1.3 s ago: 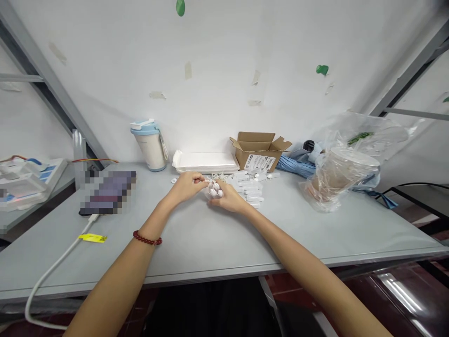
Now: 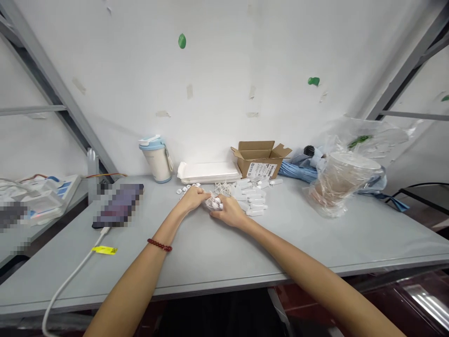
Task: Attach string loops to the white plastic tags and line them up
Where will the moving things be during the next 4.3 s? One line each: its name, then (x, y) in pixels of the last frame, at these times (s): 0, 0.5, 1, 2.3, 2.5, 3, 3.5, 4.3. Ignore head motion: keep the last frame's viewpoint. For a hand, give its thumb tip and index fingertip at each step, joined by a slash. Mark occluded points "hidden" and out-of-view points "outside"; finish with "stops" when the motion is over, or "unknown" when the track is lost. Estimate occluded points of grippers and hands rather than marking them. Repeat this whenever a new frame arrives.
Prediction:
right hand: (212, 213)/(214, 206) (210, 213)/(211, 201) (212, 212)/(212, 202) (212, 212)/(211, 198) (212, 211)/(211, 197) (216, 207)/(212, 193) (217, 206)/(214, 193) (219, 204)/(213, 191)

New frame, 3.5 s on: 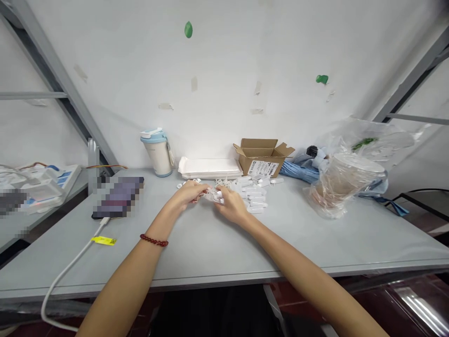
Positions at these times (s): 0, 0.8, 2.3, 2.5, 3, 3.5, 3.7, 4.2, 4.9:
left hand: (214, 189)/(202, 193) (211, 186)/(203, 190) (222, 196)/(226, 192) (219, 197)/(222, 196) (221, 195)/(222, 195) (218, 184)/(208, 194) (218, 184)/(214, 191) (220, 189)/(218, 186) (223, 186)/(218, 189)

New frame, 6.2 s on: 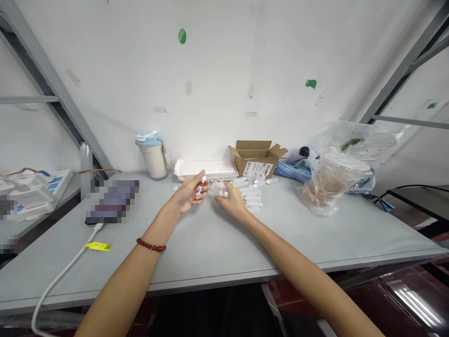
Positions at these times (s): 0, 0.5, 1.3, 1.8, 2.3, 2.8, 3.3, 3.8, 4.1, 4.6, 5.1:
left hand: (209, 170)/(206, 185) (217, 187)/(216, 194) (219, 195)/(220, 192) (216, 189)/(215, 192) (217, 188)/(212, 196) (217, 187)/(214, 191) (215, 188)/(209, 198) (217, 188)/(210, 196) (216, 189)/(214, 190) (217, 189)/(212, 192) (203, 172)/(201, 180)

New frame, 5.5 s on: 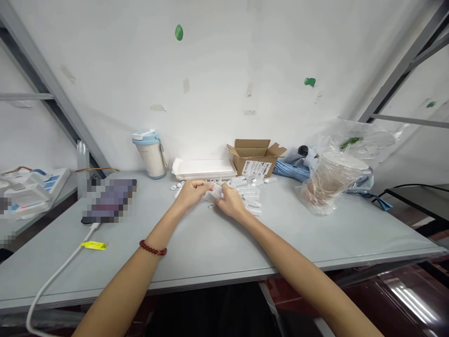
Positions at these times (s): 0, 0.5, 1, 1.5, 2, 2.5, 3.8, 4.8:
left hand: (214, 183)/(211, 190) (217, 193)/(218, 197) (214, 190)/(213, 194) (215, 189)/(214, 191) (219, 195)/(217, 198) (220, 192)/(212, 202) (220, 194)/(219, 194) (219, 189)/(212, 198)

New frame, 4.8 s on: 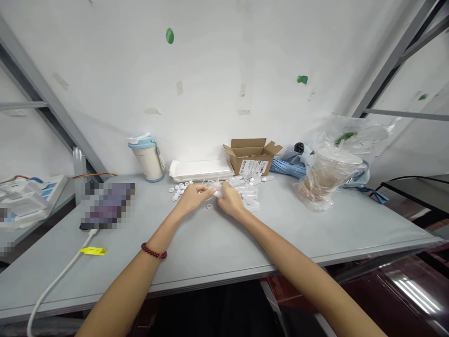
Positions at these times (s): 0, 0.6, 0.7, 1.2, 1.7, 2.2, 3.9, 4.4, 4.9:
left hand: (216, 190)/(210, 198) (216, 191)/(212, 200) (218, 194)/(214, 198) (198, 176)/(195, 185) (179, 173)/(179, 180) (192, 182)/(192, 186) (174, 171)/(177, 172) (208, 186)/(204, 172) (207, 197)/(206, 204)

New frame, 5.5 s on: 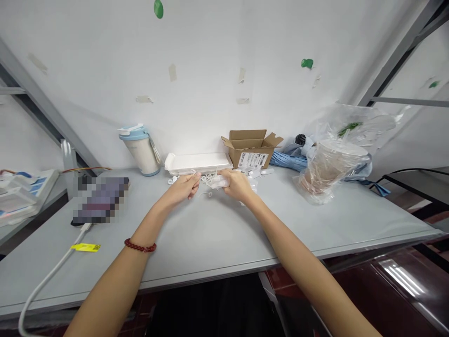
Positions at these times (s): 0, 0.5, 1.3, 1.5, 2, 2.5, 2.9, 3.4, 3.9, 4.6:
bunch of white translucent plastic tags: (220, 182) (217, 181) (217, 183) (216, 183) (213, 184) (217, 181) (223, 176) (226, 174) (234, 170) (231, 170)
left hand: (204, 173)/(191, 188) (204, 185)/(198, 196) (212, 182)/(209, 194) (209, 177)/(206, 190) (202, 170)/(196, 184) (195, 173)/(188, 185) (198, 191)/(199, 190) (212, 197)/(207, 198) (210, 171)/(207, 178) (202, 180)/(203, 181)
right hand: (225, 184)/(217, 177) (219, 186)/(215, 179) (226, 186)/(220, 179) (225, 188)/(219, 181) (220, 187)/(216, 180) (222, 186)/(219, 179) (225, 180)/(224, 174) (227, 178)/(226, 172) (234, 174)/(234, 169) (232, 176)/(232, 171)

